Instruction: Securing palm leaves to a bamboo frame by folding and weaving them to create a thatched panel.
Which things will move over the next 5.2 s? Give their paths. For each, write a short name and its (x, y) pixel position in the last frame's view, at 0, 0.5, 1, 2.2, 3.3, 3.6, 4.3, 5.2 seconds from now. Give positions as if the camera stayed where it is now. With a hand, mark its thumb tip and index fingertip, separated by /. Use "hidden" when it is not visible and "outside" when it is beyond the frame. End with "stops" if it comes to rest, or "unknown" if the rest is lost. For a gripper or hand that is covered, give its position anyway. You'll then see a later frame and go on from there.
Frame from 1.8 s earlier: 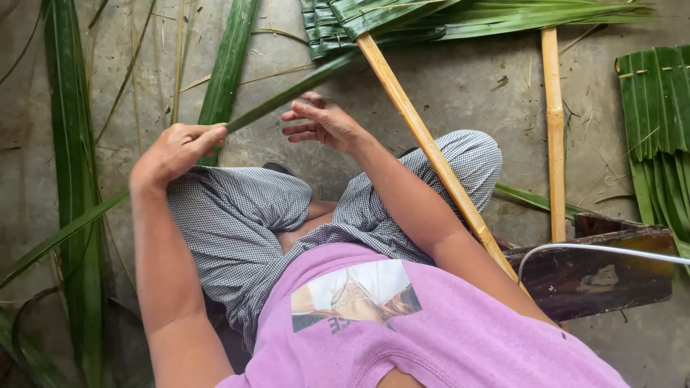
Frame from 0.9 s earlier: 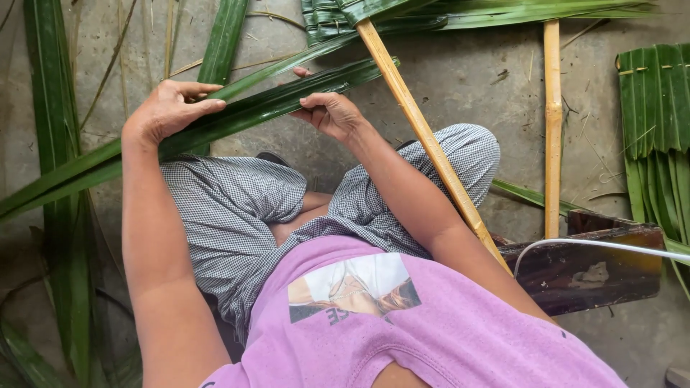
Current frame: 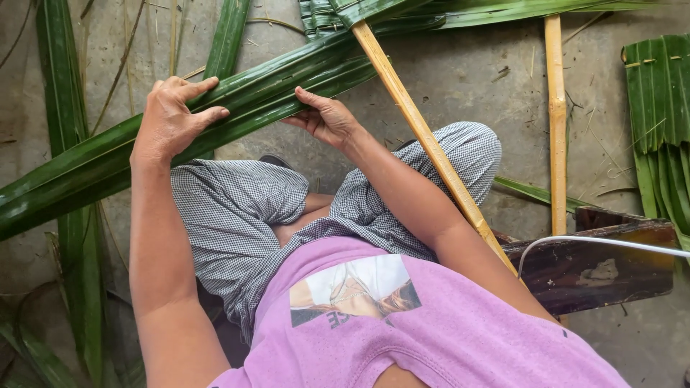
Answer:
long green palm leaf pair: (199, 121) (184, 143) (166, 180) (300, 78) (346, 85) (349, 82) (345, 80) (340, 82)
left hand: (227, 117)/(215, 80) (215, 142)/(205, 104) (193, 176)/(180, 138) (347, 68)/(336, 34) (347, 114)/(344, 60) (348, 113)/(345, 59) (354, 89)/(340, 57) (360, 58)/(333, 80)
right hand: (299, 90)/(295, 93) (286, 108)/(278, 108) (263, 141)/(253, 142) (416, 37)/(407, 39) (375, 58)/(370, 62) (374, 52)/(370, 60) (376, 51)/(373, 55) (378, 49)/(376, 54)

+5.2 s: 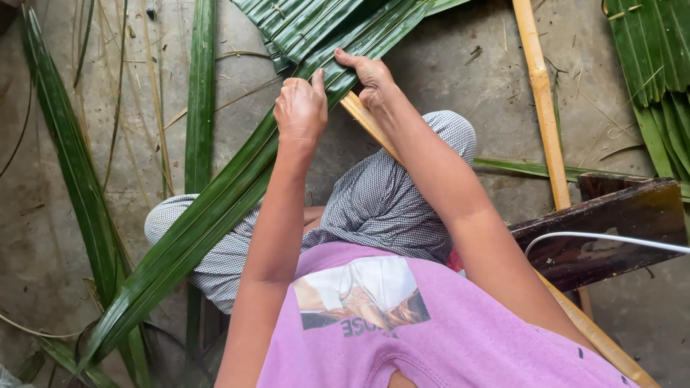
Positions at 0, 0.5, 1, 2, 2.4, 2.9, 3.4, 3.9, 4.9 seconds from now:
long green palm leaf pair: (307, 97) (335, 72) (335, 64) (349, 67) (345, 64) (344, 60) (344, 60) (344, 53) (339, 47)
thatch panel on bamboo slat: (326, 78) (327, 72) (323, 74) (322, 90) (316, 86) (317, 83) (315, 83) (315, 77) (310, 70)
left hand: (319, 70)/(301, 97) (323, 52)/(322, 76) (308, 47)/(310, 66) (312, 74)/(315, 74) (305, 69)/(308, 71) (308, 68)/(309, 66) (305, 69)/(308, 64) (288, 72)/(303, 59) (315, 97)/(343, 85)
right hand: (338, 53)/(339, 58) (336, 47)/(337, 53) (334, 36)/(349, 75) (376, 7)/(370, 15) (371, 17)/(371, 20) (364, 13)/(364, 18) (367, 18)/(368, 18) (377, 15)/(380, 16) (371, 6)/(373, 9)

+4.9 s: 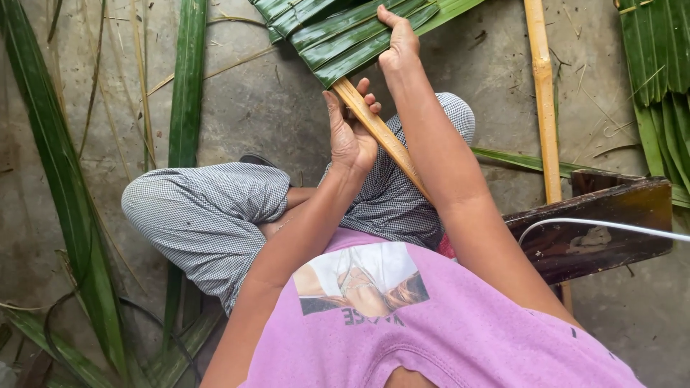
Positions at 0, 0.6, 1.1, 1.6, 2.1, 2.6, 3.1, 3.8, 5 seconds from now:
left hand: (324, 92)/(352, 83) (319, 93)/(345, 88) (277, 76)/(324, 60) (273, 80)/(300, 47) (324, 102)/(343, 94) (326, 98)/(353, 94) (316, 96)/(355, 94) (308, 92)/(356, 95) (288, 35)/(307, 50)
right hand: (384, 9)/(385, 12) (383, 7)/(386, 8) (389, 15)/(392, 16) (390, 16)/(393, 18) (391, 15)/(394, 17) (389, 15)/(393, 17) (383, 8)/(386, 10) outside/(381, 2) outside

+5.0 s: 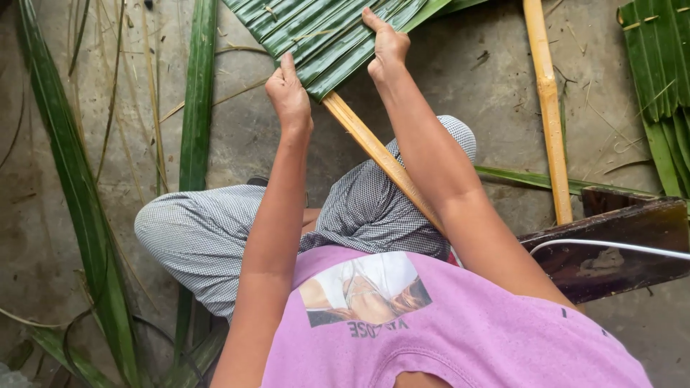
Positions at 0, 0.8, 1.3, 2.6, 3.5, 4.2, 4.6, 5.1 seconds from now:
long green palm leaf pair: (340, 58) (339, 56) (344, 66) (354, 52) (358, 50) (359, 45) stops
thin stitching strip: (329, 31) (329, 31) (329, 31) (409, 66) (469, 119) (360, 19) (474, 130) (474, 130)
left hand: (285, 57)/(305, 71) (298, 53)/(303, 57) (303, 61)/(307, 66) (306, 55)/(304, 48) (314, 51)/(312, 58) (321, 43)/(312, 51) (315, 47)/(308, 39) (318, 73)/(315, 63)
right hand: (368, 12)/(371, 17) (354, 24)/(353, 29) (336, 52)/(335, 53) (338, 52)/(337, 47) (341, 46)/(336, 47) (340, 46)/(338, 48) (341, 39)/(336, 41) (341, 41)/(337, 42)

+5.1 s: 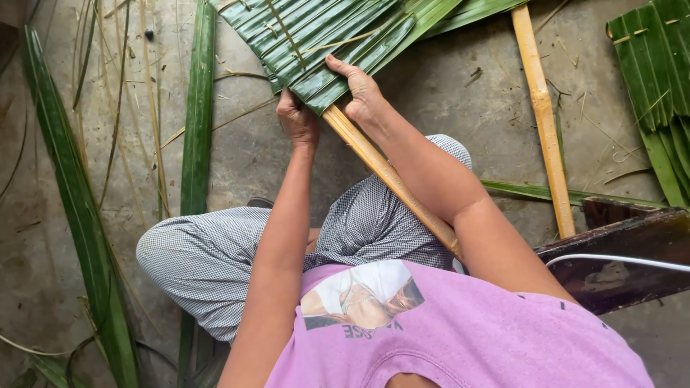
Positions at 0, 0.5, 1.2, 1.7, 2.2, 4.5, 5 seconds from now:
thin stitching strip: (350, 40) (350, 40) (401, 44) (421, 55) (430, 74) hidden (268, 27)
left hand: (309, 90)/(306, 81) (293, 120)/(306, 111) (320, 106)/(316, 95) (327, 97)/(321, 89) (327, 96)/(320, 89) unknown
right hand: (329, 59)/(326, 61) (332, 55)/(331, 60) (331, 54)/(330, 62) (329, 56)/(329, 64) (329, 56)/(329, 63) (337, 70)/(342, 72) (329, 72)/(332, 75)

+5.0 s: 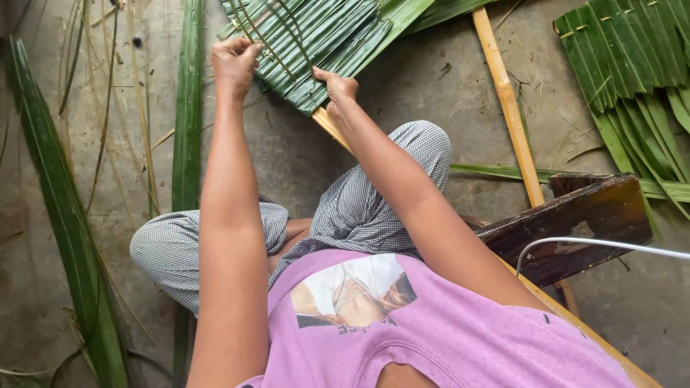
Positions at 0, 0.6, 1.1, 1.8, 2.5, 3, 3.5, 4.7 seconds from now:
long green palm leaf pair: (334, 65) (333, 66) (333, 64) (346, 56) (337, 54) (335, 58) (330, 63) (326, 65)
thin stitching strip: (253, 30) (258, 38) (276, 25) (305, 31) (368, 36) (339, 29) (367, 115) (384, 109)
left hand: (257, 45)/(256, 46) (274, 57)/(273, 58) (278, 88)/(280, 72) (334, 61)/(332, 70) (376, 82)/(378, 65) (341, 91)/(343, 71) (361, 117)/(362, 92) (383, 135)/(389, 126)
right hand: (315, 73)/(318, 75) (313, 73)/(316, 73) (315, 71)/(317, 70) (316, 70)/(319, 78) (317, 71)/(315, 78) (317, 68)/(320, 75) (348, 79)/(335, 63) (310, 68)/(314, 72)

